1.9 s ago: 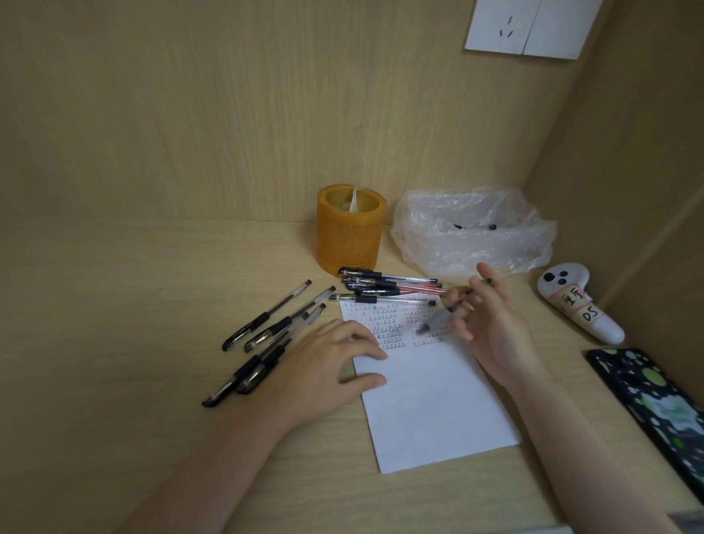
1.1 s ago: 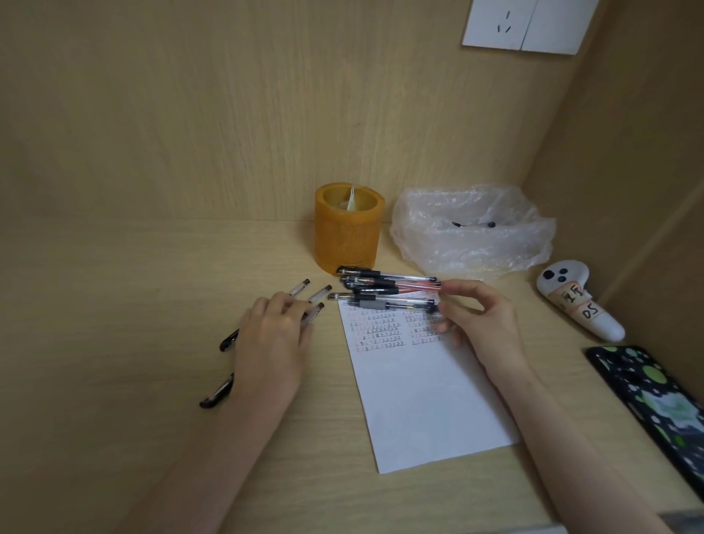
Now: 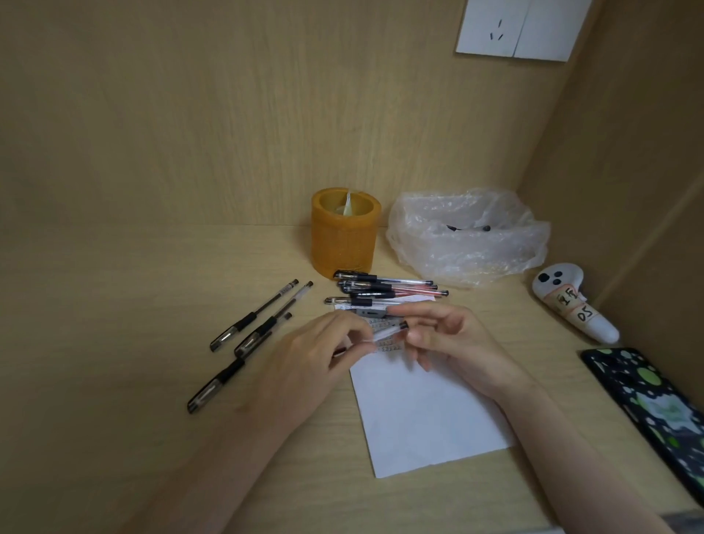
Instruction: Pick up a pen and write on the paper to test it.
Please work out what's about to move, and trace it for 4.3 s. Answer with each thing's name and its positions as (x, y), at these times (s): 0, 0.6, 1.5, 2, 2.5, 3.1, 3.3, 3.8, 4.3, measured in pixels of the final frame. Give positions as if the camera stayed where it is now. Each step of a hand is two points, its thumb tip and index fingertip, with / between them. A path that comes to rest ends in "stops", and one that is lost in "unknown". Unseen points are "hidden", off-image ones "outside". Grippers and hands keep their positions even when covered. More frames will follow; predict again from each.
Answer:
black capped gel pen: (368, 340) (380, 316) (443, 301) (460, 290) (475, 299) (495, 312) (495, 311) (497, 306) (493, 305)
left hand: (378, 346)/(371, 339) (363, 328)/(365, 325) (381, 351)/(371, 323) (386, 378)/(377, 342) stops
right hand: (405, 335)/(388, 311) (434, 302)/(418, 292) (449, 304)/(444, 296) (474, 271)/(467, 291) (473, 281)/(446, 274) (460, 309)/(476, 325) (469, 299)/(467, 320) (447, 303)/(464, 329) (445, 309)/(458, 333)

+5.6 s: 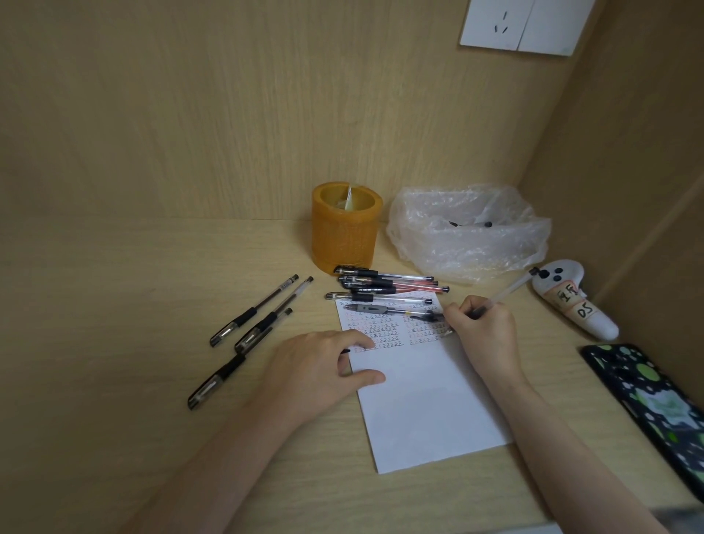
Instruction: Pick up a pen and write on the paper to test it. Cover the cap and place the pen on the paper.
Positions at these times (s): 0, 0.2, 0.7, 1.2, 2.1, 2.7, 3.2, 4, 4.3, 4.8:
black capped gel pen: (495, 301) (497, 302) (492, 301) (494, 301) (468, 299) (418, 328) (405, 318) (414, 298) (413, 303) (403, 304)
black capped gel pen: (274, 315) (274, 315) (274, 315) (274, 315) (274, 315) (274, 315) (274, 315) (274, 315) (295, 291) (298, 304)
left hand: (389, 373)/(379, 340) (389, 375)/(379, 341) (388, 373)/(379, 341) (388, 372)/(378, 339) (377, 348)/(375, 282) (380, 353)/(384, 300) (372, 339)/(371, 326) (287, 321)/(301, 299) (274, 325)/(287, 302) (282, 322)/(294, 295)
right hand: (451, 308)/(463, 329) (451, 307)/(463, 328) (448, 310)/(457, 331) (451, 310)/(461, 330) (449, 298)/(453, 309) (414, 313)/(424, 324) (427, 304)/(416, 304) (432, 294)/(432, 294) (431, 305)/(431, 295) (440, 299)/(432, 290)

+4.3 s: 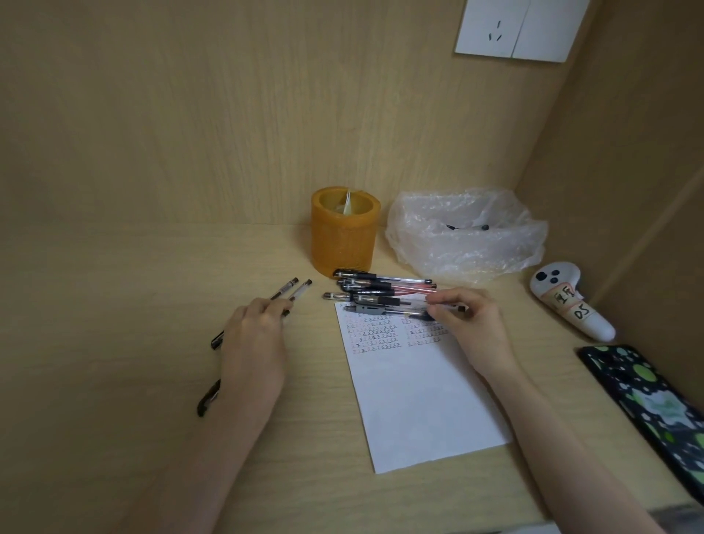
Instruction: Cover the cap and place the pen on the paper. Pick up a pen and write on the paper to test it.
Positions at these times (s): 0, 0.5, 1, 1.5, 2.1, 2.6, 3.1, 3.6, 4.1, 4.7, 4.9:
black capped gel pen: (295, 294) (298, 306) (371, 324) (378, 318) (403, 329) (493, 304) stops
left hand: (274, 328)/(287, 305) (282, 325)/(294, 298) (358, 335)/(366, 316) (364, 324)/(366, 319) (385, 356)/(369, 338) (381, 369)/(364, 332) stops
right hand: (429, 307)/(428, 297) (438, 301)/(429, 292) (403, 326)/(402, 310) (425, 308)/(412, 299) (408, 311)/(381, 319) (444, 291)/(459, 309) (451, 294)/(472, 322) (460, 307)/(471, 325) stops

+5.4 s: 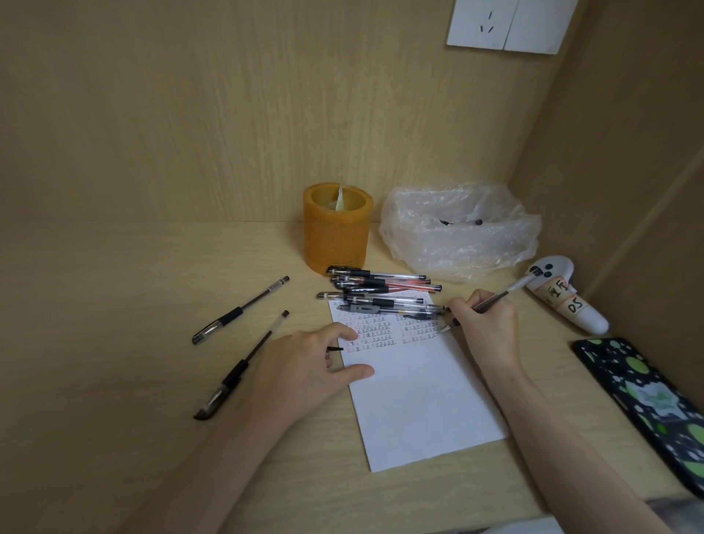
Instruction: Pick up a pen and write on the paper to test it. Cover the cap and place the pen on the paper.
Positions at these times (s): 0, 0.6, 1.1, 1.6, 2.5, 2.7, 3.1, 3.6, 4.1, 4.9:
black capped gel pen: (493, 299) (491, 300) (491, 300) (505, 295) (408, 324) (401, 315) (400, 321) (421, 284) (405, 292) (394, 292)
black capped gel pen: (241, 366) (241, 366) (241, 366) (241, 366) (241, 366) (241, 366) (241, 366) (241, 366) (272, 342) (359, 338)
left hand: (376, 367)/(360, 331) (377, 368)/(359, 332) (376, 369)/(359, 332) (350, 331)/(357, 310) (375, 355)/(372, 284) (361, 334)/(365, 327) (357, 336)/(359, 341) (305, 310)/(296, 297) (314, 317)/(311, 311) (379, 350)/(365, 325)
right hand: (457, 304)/(464, 319) (453, 304)/(462, 318) (455, 307)/(462, 321) (473, 264)/(470, 296) (395, 320)/(401, 324) (410, 302)/(391, 305) (407, 325)/(420, 321) (445, 277)/(441, 275) (426, 288)/(451, 254) (389, 328)/(379, 320)

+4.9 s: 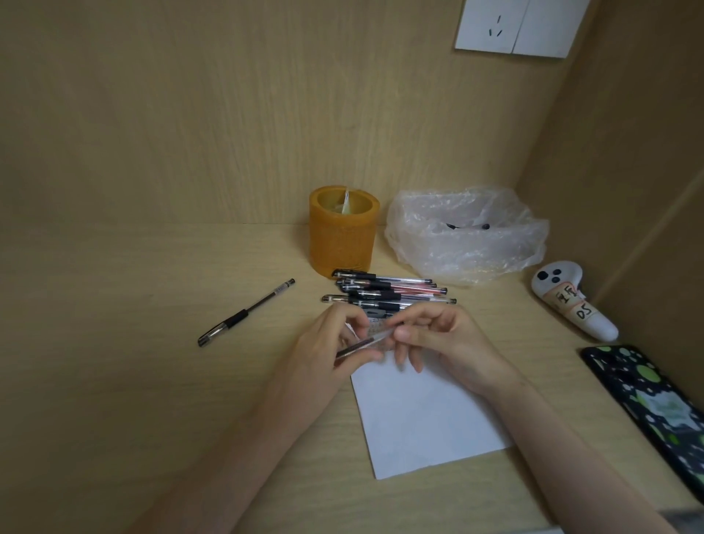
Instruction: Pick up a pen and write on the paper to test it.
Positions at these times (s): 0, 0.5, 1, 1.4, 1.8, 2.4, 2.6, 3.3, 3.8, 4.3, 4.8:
black capped gel pen: (365, 344) (381, 323) (395, 330) (399, 337) (471, 297) (504, 303) stops
left hand: (385, 355)/(371, 330) (365, 332)/(372, 336) (377, 336)/(383, 338) (386, 347)/(382, 348) (382, 357)/(371, 342) (383, 369)/(369, 339) stops
right hand: (395, 332)/(385, 325) (429, 304)/(414, 293) (416, 323)/(400, 317) (407, 338)/(386, 313) (467, 284)/(426, 288) (450, 288)/(473, 321) (462, 304)/(476, 322) stops

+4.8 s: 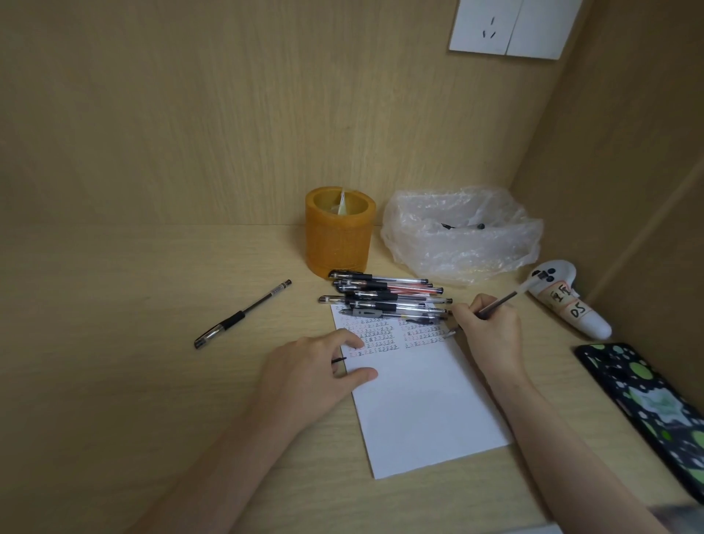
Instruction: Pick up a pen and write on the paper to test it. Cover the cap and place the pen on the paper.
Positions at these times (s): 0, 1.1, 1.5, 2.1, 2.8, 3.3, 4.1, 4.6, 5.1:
black capped gel pen: (496, 305) (493, 304) (494, 304) (447, 309) (416, 329) (402, 322) (415, 296) (408, 305) (397, 305)
black capped gel pen: (243, 314) (243, 314) (243, 314) (243, 314) (243, 314) (243, 314) (252, 308) (276, 313) (381, 328)
left hand: (382, 368)/(368, 338) (381, 368)/(367, 339) (381, 368)/(365, 340) (370, 344)/(366, 284) (376, 352)/(383, 306) (361, 335)/(365, 327) (258, 330)/(265, 291) (251, 331)/(268, 294) (359, 343)/(371, 309)
right hand: (459, 309)/(472, 325) (455, 311)/(469, 326) (458, 312)/(471, 326) (431, 299)/(442, 316) (402, 331)/(398, 328) (423, 316)/(435, 316) (443, 289)/(443, 289) (435, 298)/(435, 290) (406, 325)/(398, 315)

